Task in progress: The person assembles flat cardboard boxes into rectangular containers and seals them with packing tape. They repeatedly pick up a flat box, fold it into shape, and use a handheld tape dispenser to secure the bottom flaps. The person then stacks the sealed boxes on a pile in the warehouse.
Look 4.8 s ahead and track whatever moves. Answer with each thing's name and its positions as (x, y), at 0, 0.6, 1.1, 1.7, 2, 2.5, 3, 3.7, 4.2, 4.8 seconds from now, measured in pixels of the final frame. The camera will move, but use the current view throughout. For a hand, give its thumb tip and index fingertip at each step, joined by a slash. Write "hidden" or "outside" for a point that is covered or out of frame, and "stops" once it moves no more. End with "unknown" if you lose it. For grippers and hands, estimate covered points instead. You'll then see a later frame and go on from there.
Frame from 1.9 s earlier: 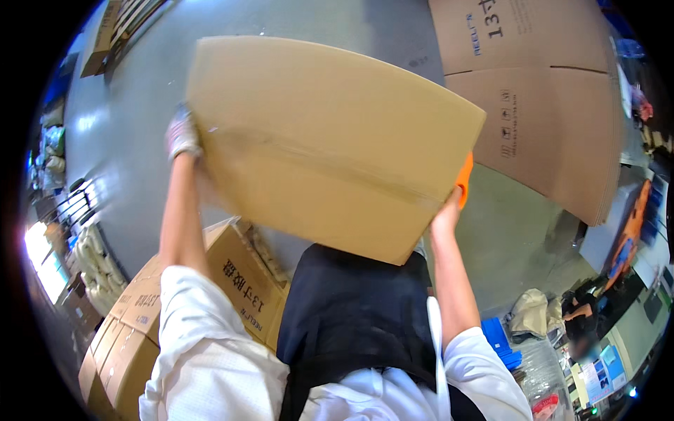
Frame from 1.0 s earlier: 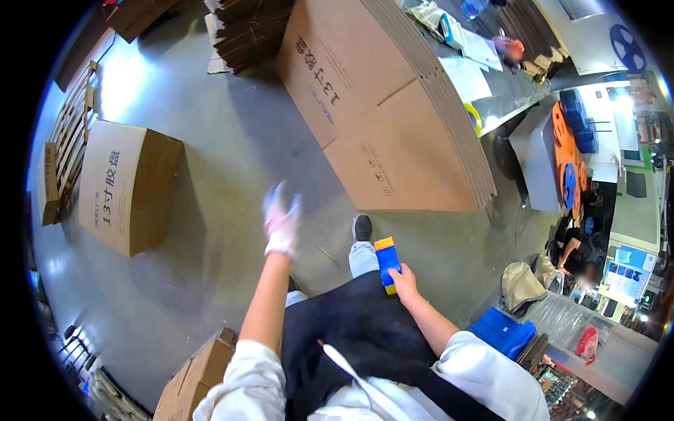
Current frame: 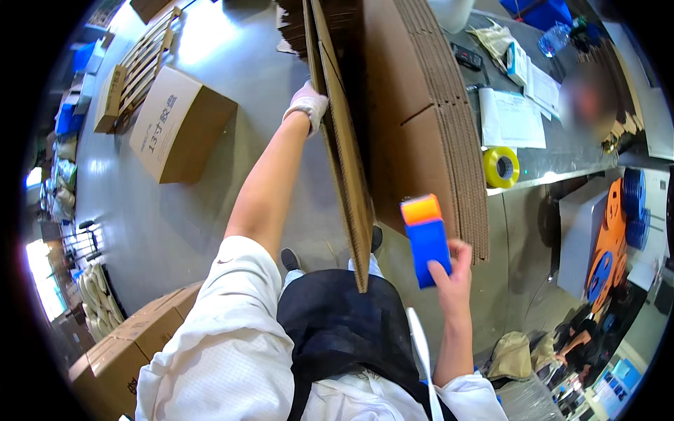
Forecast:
orange and blue tape dispenser: (427, 238) (253, 211) (194, 95) (283, 249) (289, 253) (292, 249) (297, 245) (307, 231) (251, 233) (241, 224)
brown printed cardboard box: (339, 137) (251, 207) (206, 205) (256, 218) (269, 220) (260, 223) (254, 214) (255, 230) (240, 231) (243, 228)
left hand: (325, 94)/(316, 88) (221, 197)/(211, 181) (225, 301)/(212, 286) (298, 342)/(282, 325) (167, 219)/(158, 208) (234, 248)/(232, 229) (191, 195)/(191, 183) (216, 180)/(218, 172) (198, 182)/(187, 177) (207, 183)/(211, 186)
right hand: (430, 262)/(447, 238) (245, 231)/(249, 221) (197, 108)/(199, 94) (291, 251)/(301, 251) (287, 270)/(301, 258) (286, 263)/(299, 257) (293, 262)/(304, 252) (302, 254)/(317, 245) (250, 247)/(260, 235) (239, 237)/(250, 227)

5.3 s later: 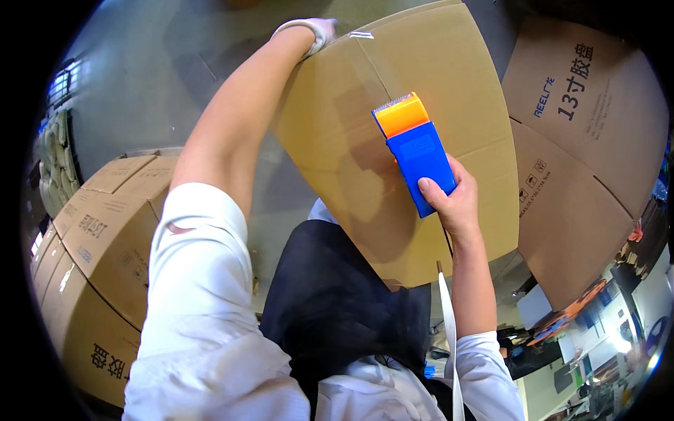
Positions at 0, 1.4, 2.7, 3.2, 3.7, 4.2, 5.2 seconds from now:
orange and blue tape dispenser: (415, 153) (445, 255) (553, 108) (473, 295) (501, 314) (586, 234) (479, 334)
brown printed cardboard box: (400, 142) (418, 176) hidden hidden hidden hidden hidden
brown printed cardboard box: (579, 158) (579, 158) (579, 158) (579, 158) (562, 170) (540, 144) (372, 128)
left hand: (344, 36)/(338, 28) (445, 235)/(468, 222) (93, 63)/(90, 46) (576, 211)/(580, 185) (634, 178)/(626, 133) (586, 124)/(576, 85) (360, 299)/(335, 271)
right hand: (417, 178)/(420, 161) (442, 249)/(443, 247) (553, 169)/(547, 134) (483, 300)/(471, 296) (497, 331)/(500, 318) (560, 248)/(573, 228) (492, 357)/(502, 329)

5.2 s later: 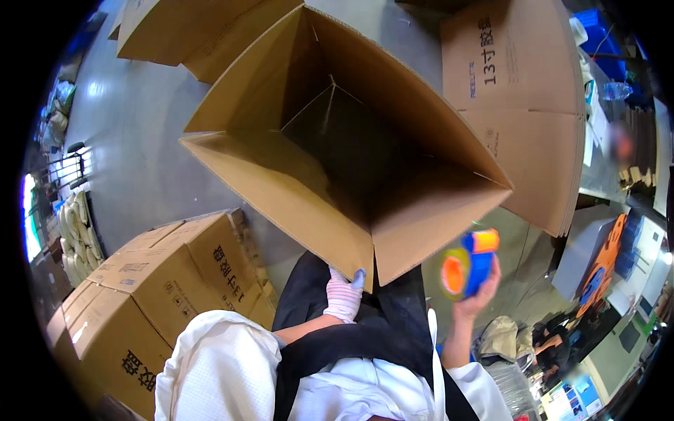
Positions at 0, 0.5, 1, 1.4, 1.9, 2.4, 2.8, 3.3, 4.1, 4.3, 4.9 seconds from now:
orange and blue tape dispenser: (471, 263) (374, 192) (388, 196) (421, 187) (422, 191) (365, 157) (366, 164) (353, 151) (377, 182) (455, 270) (457, 253)
brown printed cardboard box: (342, 147) (344, 157) (366, 166) (386, 151) (364, 165) (366, 160) (362, 160) (360, 158) (366, 168) (361, 175) (360, 172)
left hand: (363, 268)/(340, 252) (237, 146)/(215, 127) (307, 172)/(305, 162) (276, 107)/(278, 94) (290, 79)/(301, 76) (318, 86)/(310, 85) (340, 131)/(346, 142) (279, 73)/(279, 74) (333, 111)/(338, 90) (364, 137)/(369, 112) (418, 215)/(434, 205)
right hand: (493, 279)/(493, 254) (367, 215)/(385, 194) (379, 216)/(397, 204) (414, 212)/(426, 194) (406, 213)/(427, 201) (367, 176)/(374, 161) (366, 183)/(372, 167) (351, 168)/(361, 157) (379, 194)/(388, 186) (457, 282)/(466, 271) (412, 236)/(421, 239)

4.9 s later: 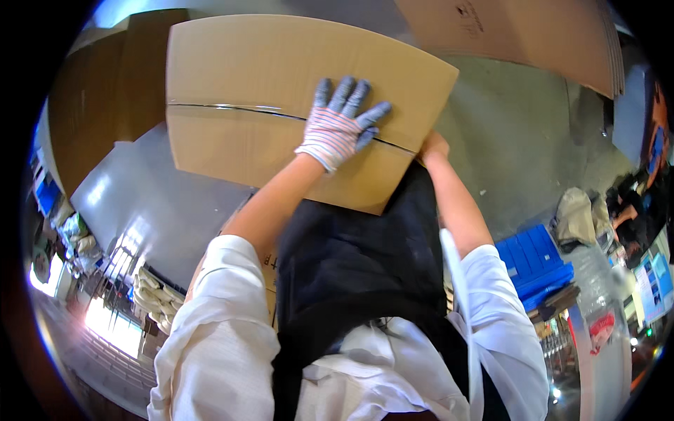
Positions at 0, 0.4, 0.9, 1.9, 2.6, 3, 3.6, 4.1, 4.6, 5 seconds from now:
orange and blue tape dispenser: (463, 148) (460, 132) (483, 192) (505, 287) (472, 214) hidden hidden (521, 128) (350, 102) (371, 88)
brown printed cardboard box: (305, 111) (307, 101) (339, 137) (609, 163) (593, 105) stops
brown printed cardboard box: (516, 37) (516, 37) (516, 37) (516, 37) outside outside (207, 24) (268, 91) (275, 94) (292, 78)
left hand: (374, 130)/(386, 104) (350, 128)/(361, 104) (193, 136)/(191, 128) (538, 86)/(526, 40) unknown
right hand: (408, 143)/(423, 140) (439, 129)/(439, 139) (462, 189)/(463, 185) (515, 291)/(511, 283) (474, 228)/(498, 215) outside outside (503, 167)/(516, 142) (366, 123)/(325, 118) (375, 120)/(347, 91)

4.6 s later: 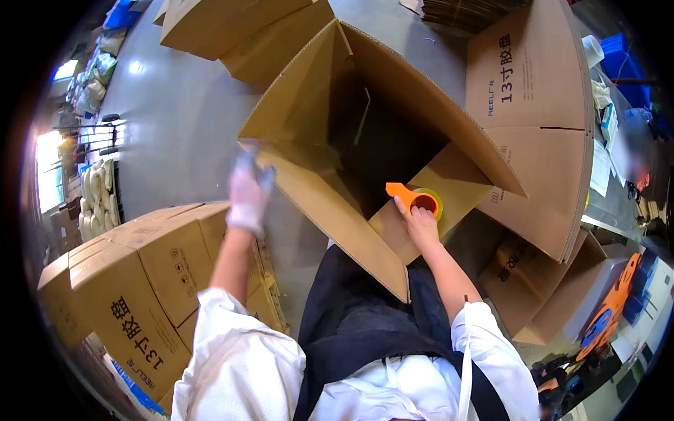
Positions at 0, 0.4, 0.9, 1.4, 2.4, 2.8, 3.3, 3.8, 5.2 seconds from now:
orange and blue tape dispenser: (414, 200) (427, 201) (422, 199) (484, 181) (410, 154) (397, 169) (385, 160) (383, 158) (465, 251)
brown printed cardboard box: (374, 158) (400, 165) (396, 176) (408, 164) (394, 180) (390, 169) (398, 172) (404, 175) (383, 187)
left hand: (272, 166)/(256, 147) (281, 157)/(279, 150) (344, 180)/(336, 170) (320, 113)/(317, 102) (339, 103)/(330, 98) (344, 121)/(336, 110) (306, 91)/(310, 97) (331, 96)/(324, 90) (351, 122)/(353, 100)
right hand: (410, 218)/(396, 198) (413, 220)/(416, 193) (409, 218)/(410, 191) (471, 215)/(500, 177) (434, 149)/(427, 143) (406, 166)/(416, 173) (384, 165)/(398, 163) (384, 163)/(397, 163) (457, 239)/(458, 243)

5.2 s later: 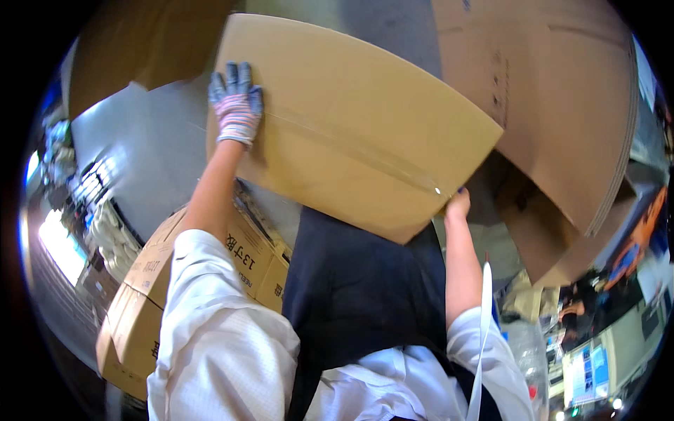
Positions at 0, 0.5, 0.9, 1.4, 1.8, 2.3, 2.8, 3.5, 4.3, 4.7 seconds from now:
orange and blue tape dispenser: (461, 191) (479, 158) (381, 51) hidden (446, 256) (483, 259) (641, 108) hidden (325, 126) (359, 133)
brown printed cardboard box: (348, 126) (334, 109) (140, 39) hidden hidden hidden hidden hidden hidden hidden
brown printed cardboard box: (542, 95) (542, 95) (542, 95) (542, 95) (542, 95) (505, 30) (455, 12) (290, 3) (310, 87) (331, 108)
left hand: (257, 88)/(245, 63) (161, 95)/(175, 101) (54, 306)/(48, 293) unknown
right hand: (448, 178)/(451, 180) (446, 164)/(460, 158) unknown

